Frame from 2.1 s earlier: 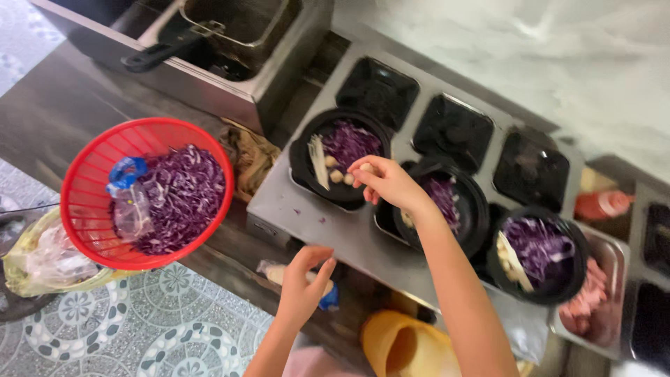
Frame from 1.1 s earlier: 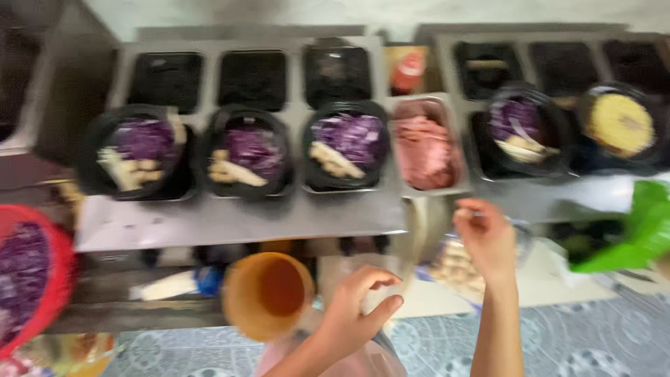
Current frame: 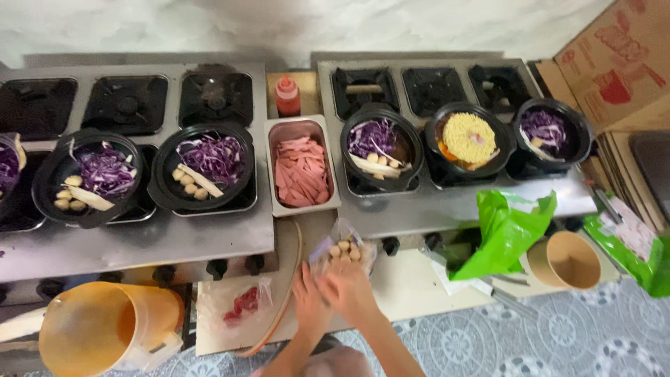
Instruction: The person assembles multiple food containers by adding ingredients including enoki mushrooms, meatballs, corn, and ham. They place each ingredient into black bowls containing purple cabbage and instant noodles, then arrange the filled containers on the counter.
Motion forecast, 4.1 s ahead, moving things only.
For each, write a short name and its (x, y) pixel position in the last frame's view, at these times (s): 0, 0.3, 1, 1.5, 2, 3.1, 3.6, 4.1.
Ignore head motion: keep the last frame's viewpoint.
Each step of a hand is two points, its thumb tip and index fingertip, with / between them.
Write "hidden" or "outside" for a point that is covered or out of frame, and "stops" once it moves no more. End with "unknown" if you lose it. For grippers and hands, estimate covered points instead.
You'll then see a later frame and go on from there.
clear zip bag of meatballs: (341, 254) (332, 266) (325, 262) stops
clear plastic tub: hidden hidden outside outside outside outside outside (601, 285)
tapered corn cob piece: hidden hidden outside outside outside outside outside (609, 315)
round corn cob piece: hidden hidden outside outside outside outside (630, 223) (540, 292)
small corn chunk: hidden hidden hidden hidden hidden outside (625, 205) (530, 262)
small corn chunk: hidden hidden hidden hidden hidden outside (647, 209) (555, 256)
left hand: (335, 278)/(301, 251) (344, 283)/(306, 245) (432, 312)/(429, 290) (444, 320)/(426, 285) (473, 301)/(468, 291) outside/(662, 230) (642, 264)/(582, 232) (585, 323)/(513, 309)
right hand: (319, 282)/(329, 284) (340, 270)/(347, 253) (459, 302)/(455, 296) (498, 299)/(492, 296) (490, 275)/(481, 272) outside outside (605, 326)/(582, 306)

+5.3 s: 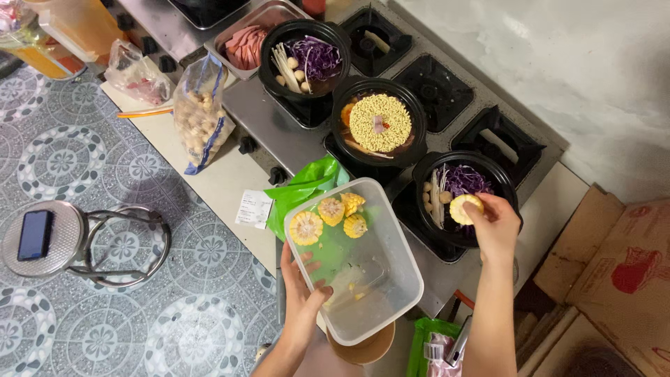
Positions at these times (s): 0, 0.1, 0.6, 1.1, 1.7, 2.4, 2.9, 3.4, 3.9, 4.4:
clear plastic tub: (354, 260) (354, 259) (352, 261) (316, 271) (203, 215) (212, 200) (215, 238) (230, 216) (226, 210) (226, 210)
tapered corn cob piece: (466, 209) (466, 211) (451, 220) (449, 229) (449, 229) (449, 229) (449, 229) (449, 229) (449, 229) (472, 236)
round corn cob piece: (306, 227) (306, 227) (303, 232) (240, 247) (148, 167) (182, 129) (104, 213) (228, 286) (167, 268) (257, 267)
small corn chunk: (332, 210) (330, 211) (327, 212) hidden hidden (251, 174) (248, 209) (254, 197) (260, 192) (260, 192)
small corn chunk: (355, 225) (354, 225) (353, 226) hidden hidden (253, 210) (254, 220) (255, 230) (253, 224) (253, 224)
left hand: (326, 291)/(287, 242) (326, 291)/(287, 242) (324, 292)/(285, 244) (304, 300)/(259, 249) (212, 240)/(187, 200) (198, 219)/(186, 183) (187, 247)/(184, 213) (208, 207)/(211, 187) (235, 292)/(250, 258) (285, 267)/(295, 263)
right hand: (468, 204)/(478, 194) (468, 207)/(478, 196) (450, 219)/(456, 208) (295, 257)/(277, 223) (227, 197)/(235, 169) (270, 166)/(275, 150) (197, 252)/(208, 222) (294, 291)/(299, 270) (249, 276)/(270, 256) (465, 235)/(494, 248)

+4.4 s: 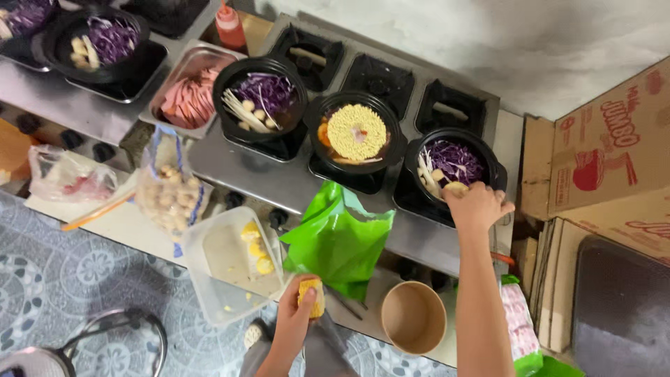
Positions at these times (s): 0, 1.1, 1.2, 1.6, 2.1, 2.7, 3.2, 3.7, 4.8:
tapered corn cob piece: (455, 190) (445, 187) (437, 195) (397, 223) (379, 253) (464, 181) (446, 193) (446, 193) hidden
round corn cob piece: (311, 297) (327, 282) (328, 283) (314, 276) (341, 263) (347, 263) (282, 269) (274, 285) outside
steel kitchen knife: (255, 312) (255, 312) (255, 312) (255, 312) (255, 312) (255, 312) (307, 303) (328, 372) outside
left hand: (312, 289)/(317, 282) (330, 285)/(324, 263) (326, 287)/(326, 265) (314, 277)/(314, 259) (347, 280)/(339, 245) (353, 280)/(345, 247) (281, 268)/(280, 256) (277, 282)/(273, 265) outside
right hand: (446, 191)/(473, 192) (445, 191)/(456, 182) (436, 198)/(450, 191) (392, 225)/(409, 217) (373, 256)/(390, 248) (458, 183)/(475, 174) (313, 313)/(333, 296) (319, 373)/(347, 348) outside

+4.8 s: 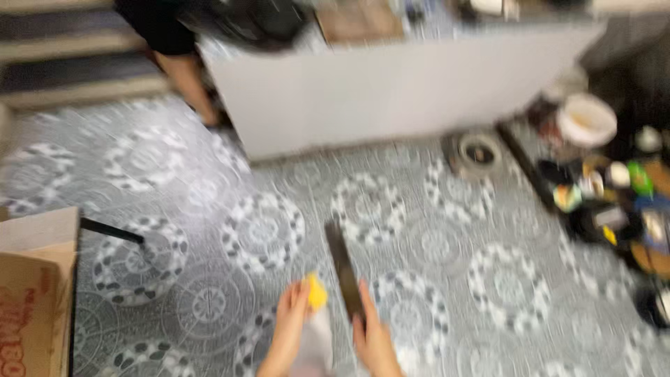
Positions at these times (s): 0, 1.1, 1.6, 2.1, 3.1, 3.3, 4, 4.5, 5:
round corn cob piece: (315, 292) (365, 37) (363, 28) (363, 27) hidden hidden (349, 36) (370, 43) (326, 71)
round corn cob slice: hidden hidden hidden hidden hidden hidden (369, 34) (349, 47) (326, 62)
steel kitchen knife: (343, 270) (376, 4) (369, 17) (366, 20) (368, 22) (372, 20) (384, 11) (381, 4) outside
left hand: (303, 289)/(307, 286) (365, 38)/(359, 37) (362, 29)/(359, 26) (362, 26)/(359, 26) outside outside (355, 45)/(349, 29) (375, 50)/(368, 40) (318, 59)/(330, 65)
right hand: (357, 317)/(367, 284) (380, 60)/(386, 41) (375, 70)/(375, 52) (376, 73)/(374, 55) (371, 71)/(369, 53) (369, 74)/(369, 58) (387, 59)/(393, 47) (391, 52)/(392, 39) (328, 60)/(321, 52)

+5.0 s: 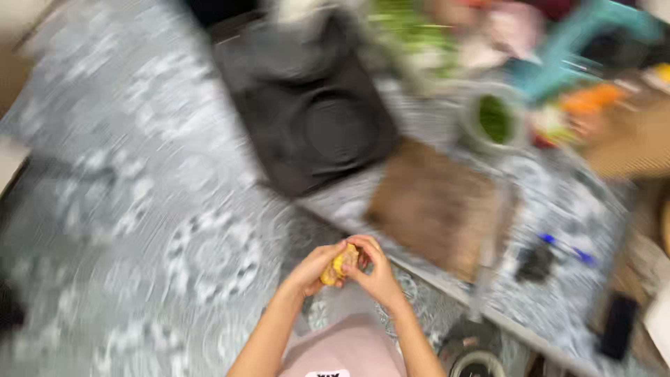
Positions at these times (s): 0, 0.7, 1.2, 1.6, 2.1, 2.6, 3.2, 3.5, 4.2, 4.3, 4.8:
round corn cob piece: (333, 271) outside outside outside outside outside outside outside stops
round corn cob slice: (348, 257) outside outside outside outside outside stops
left hand: (343, 242)/(355, 255) outside outside outside outside outside outside outside outside outside outside
right hand: (344, 267)/(349, 244) outside outside outside outside outside outside outside outside outside outside

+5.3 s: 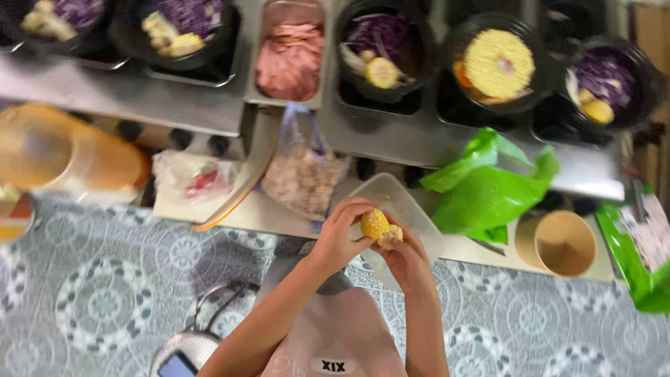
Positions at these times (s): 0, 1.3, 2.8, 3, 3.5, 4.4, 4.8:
small corn chunk: (374, 223) (79, 19) (107, 30) stops
small corn chunk: (390, 237) (123, 39) outside outside outside outside outside
left hand: (373, 236)/(372, 209) (81, 31)/outside outside outside (31, 21)/outside outside (38, 116)/(24, 91)
right hand: (395, 241)/(387, 217) (145, 53)/(153, 33) (55, 35)/(52, 20) (49, 36)/(44, 22) (77, 59)/(75, 49) (147, 118)/(146, 111) (137, 125)/(138, 114)

